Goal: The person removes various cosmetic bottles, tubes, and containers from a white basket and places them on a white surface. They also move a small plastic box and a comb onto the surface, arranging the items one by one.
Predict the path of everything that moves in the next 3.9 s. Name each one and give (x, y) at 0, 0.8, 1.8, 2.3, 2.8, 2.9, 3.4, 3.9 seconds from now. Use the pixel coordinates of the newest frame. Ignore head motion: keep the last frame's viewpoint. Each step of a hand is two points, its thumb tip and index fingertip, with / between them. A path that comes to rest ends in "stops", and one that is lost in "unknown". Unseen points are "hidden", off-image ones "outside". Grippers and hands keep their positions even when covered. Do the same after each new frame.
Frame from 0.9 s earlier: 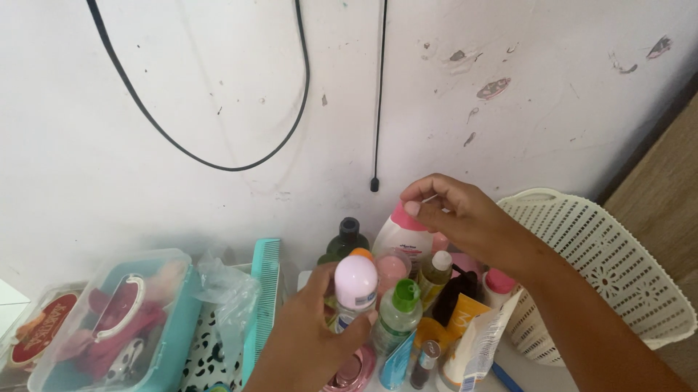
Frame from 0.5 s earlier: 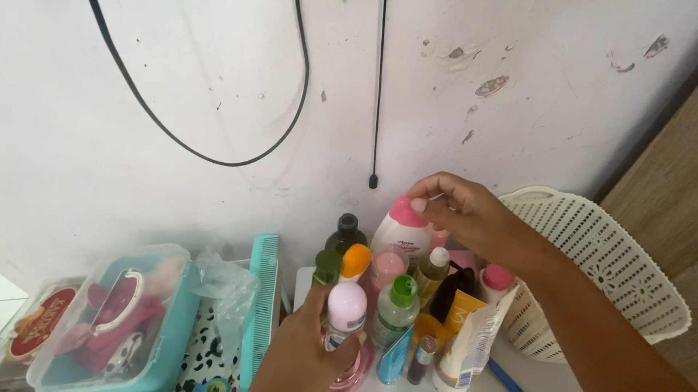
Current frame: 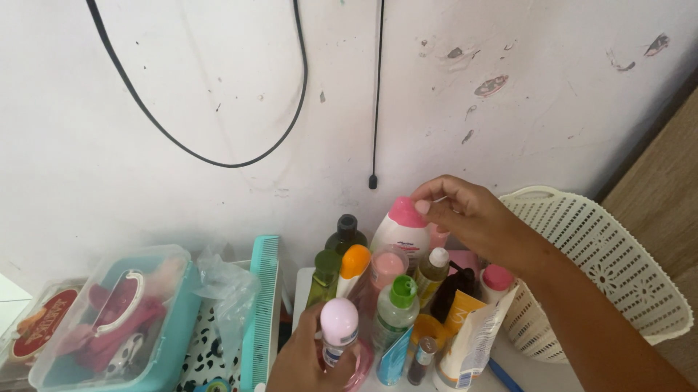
roll-on deodorant with lilac cap: (339, 332) (338, 325) (319, 312) stops
flat pale pink packet: hidden hidden (562, 306) (562, 306) (574, 297) (578, 285) (600, 211) (518, 203)
left hand: (357, 347)/(325, 303) (365, 333)/(320, 303) (470, 232)/(400, 161) (609, 230)/(570, 168) (583, 247)/(568, 205) (582, 245)/(568, 201) (585, 219)/(556, 169) (500, 218)/(489, 178)
right hand: (419, 207)/(412, 206) (424, 208)/(417, 207) (517, 194)/(507, 196) (588, 256)/(580, 258) (581, 286)/(599, 291) (585, 275)/(606, 275) (624, 181)/(579, 178) (549, 188)/(541, 158)

